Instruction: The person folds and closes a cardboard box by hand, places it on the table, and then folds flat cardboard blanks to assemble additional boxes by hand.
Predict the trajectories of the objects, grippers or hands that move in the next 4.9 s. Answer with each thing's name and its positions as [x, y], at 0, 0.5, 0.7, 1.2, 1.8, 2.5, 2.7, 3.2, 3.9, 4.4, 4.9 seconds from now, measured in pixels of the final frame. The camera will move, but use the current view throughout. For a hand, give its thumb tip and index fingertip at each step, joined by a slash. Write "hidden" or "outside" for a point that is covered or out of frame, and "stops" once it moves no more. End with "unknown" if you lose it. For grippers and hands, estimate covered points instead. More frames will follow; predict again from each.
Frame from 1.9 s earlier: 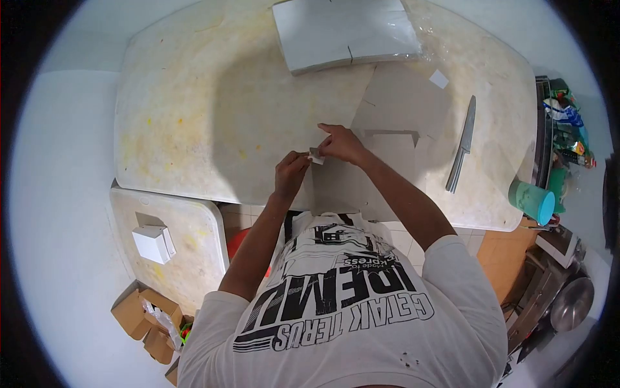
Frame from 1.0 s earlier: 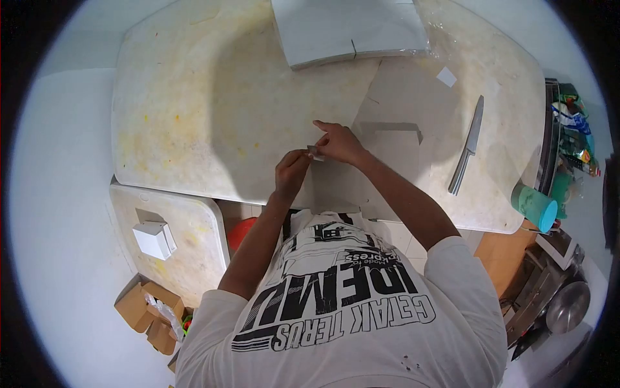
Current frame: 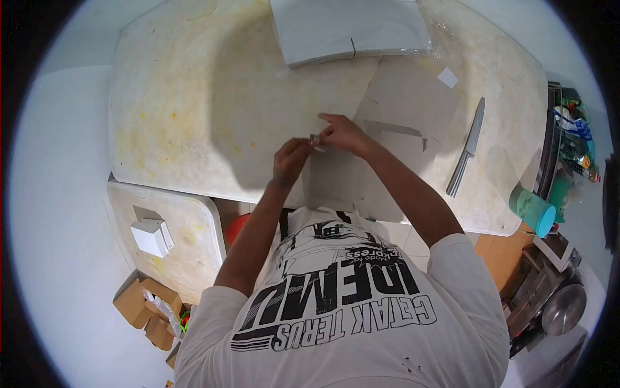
grey and white cardboard box blank: [349, 171] [308, 148] [297, 168] [304, 202] [302, 203] [302, 183] [298, 170] [275, 155] [279, 162] [279, 168] [273, 172]
left hand: [310, 147]/[308, 141] [286, 79]/[289, 80] [270, 93]/[278, 92] [287, 139]/[293, 138] [287, 141]/[299, 131] [313, 133]/[315, 125] [318, 113]/[323, 107] [311, 92]/[313, 95] [327, 184]/[328, 186] [329, 192]/[329, 193] [317, 196]/[318, 188]
right hand: [318, 140]/[320, 113] [308, 70]/[311, 54] [302, 95]/[302, 81] [313, 154]/[342, 107] [310, 157]/[355, 113] [333, 128]/[338, 123] [334, 106]/[338, 103] [323, 101]/[322, 101] [338, 190]/[338, 185] [341, 202]/[338, 199] [337, 198]/[337, 195]

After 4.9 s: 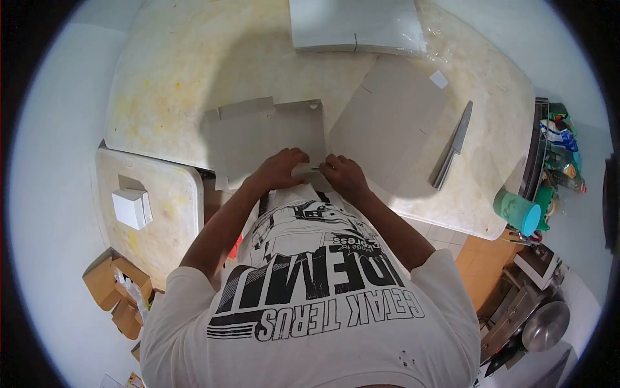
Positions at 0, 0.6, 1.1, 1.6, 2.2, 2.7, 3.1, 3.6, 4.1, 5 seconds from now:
grey and white cardboard box blank: [266, 141] [264, 144] [270, 133] [275, 136] [287, 123] [289, 124] [284, 127] [275, 125] [266, 125] [247, 123]
left hand: [306, 169]/[308, 162] [307, 173]/[309, 170] [311, 168]/[312, 166] [320, 101]/[320, 93] [340, 102]/[340, 98] [342, 104]/[342, 103] [336, 104]/[337, 103] [249, 142]/[245, 127] [249, 151]/[245, 152] [222, 137]/[224, 127]
right hand: [326, 174]/[326, 170] [322, 172]/[323, 170] [325, 167]/[320, 153] [326, 166]/[320, 158] [320, 173]/[319, 165] [323, 170]/[323, 166] [320, 169]/[321, 167] [312, 166]/[316, 156] [269, 163]/[269, 155] [267, 126]/[271, 116]

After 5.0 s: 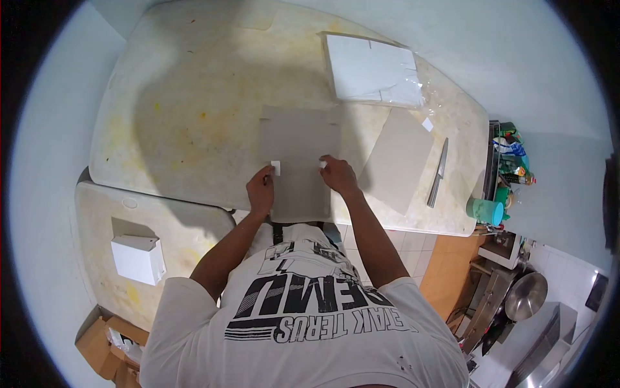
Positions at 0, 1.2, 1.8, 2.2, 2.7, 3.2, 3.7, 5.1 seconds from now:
grey and white cardboard box blank: [299, 165] [342, 174] [348, 181] [344, 190] [347, 183] [345, 181] [345, 184] [342, 188]
left hand: [270, 177]/[272, 167] [312, 179]/[311, 179] [316, 183]/[314, 188] [312, 195]/[306, 197] [317, 189]/[311, 194] [315, 190]/[310, 195] [315, 190]/[313, 195] [310, 194]/[306, 202]
right hand: [322, 168]/[323, 159] [321, 184]/[325, 181] [325, 190]/[326, 184] [321, 196]/[324, 189] [323, 192]/[322, 181] [323, 189]/[320, 180] [322, 190]/[319, 185] [321, 191]/[321, 189]

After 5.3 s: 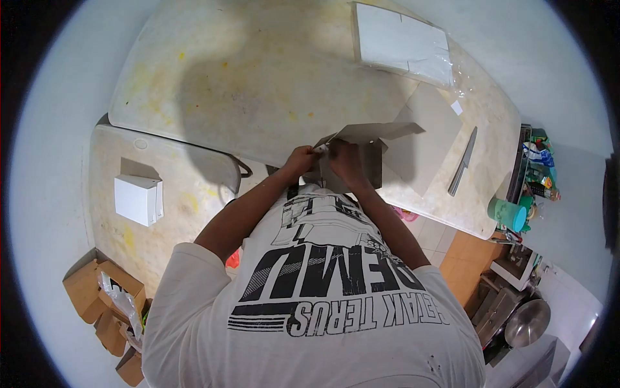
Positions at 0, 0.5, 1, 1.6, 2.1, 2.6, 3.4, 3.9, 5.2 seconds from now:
grey and white cardboard box blank: [355, 150] [353, 159] [352, 156] [341, 157] [345, 153] [366, 144] [361, 147] [360, 145] [353, 144]
left hand: [324, 152]/[318, 160] [316, 156]/[314, 161] [313, 155]/[318, 158] [306, 165]/[309, 161] [310, 155]/[311, 155] [331, 135]/[325, 138] [325, 141]/[320, 139] [325, 140]/[320, 138] [320, 139]/[317, 144]
right hand: [332, 150]/[332, 148] [322, 158]/[324, 155] [320, 158]/[321, 151] [317, 155]/[316, 147] [319, 150]/[319, 145] [340, 133]/[341, 129] [333, 141]/[335, 136] [327, 138]/[332, 135] [328, 140]/[330, 130]

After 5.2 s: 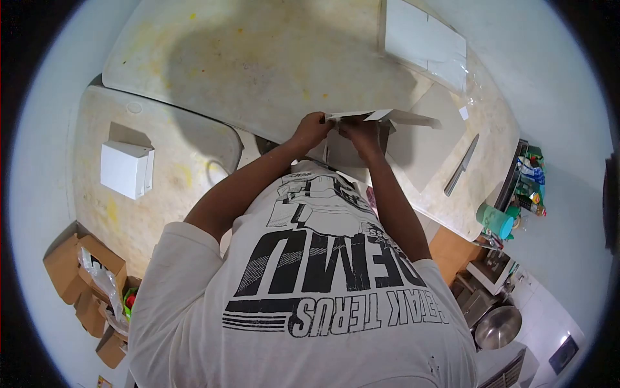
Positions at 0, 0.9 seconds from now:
grey and white cardboard box blank: [366, 132] [354, 136]
left hand: [333, 122]/[329, 127] [317, 127]/[320, 131]
right hand: [341, 125]/[344, 115] [324, 130]/[327, 120]

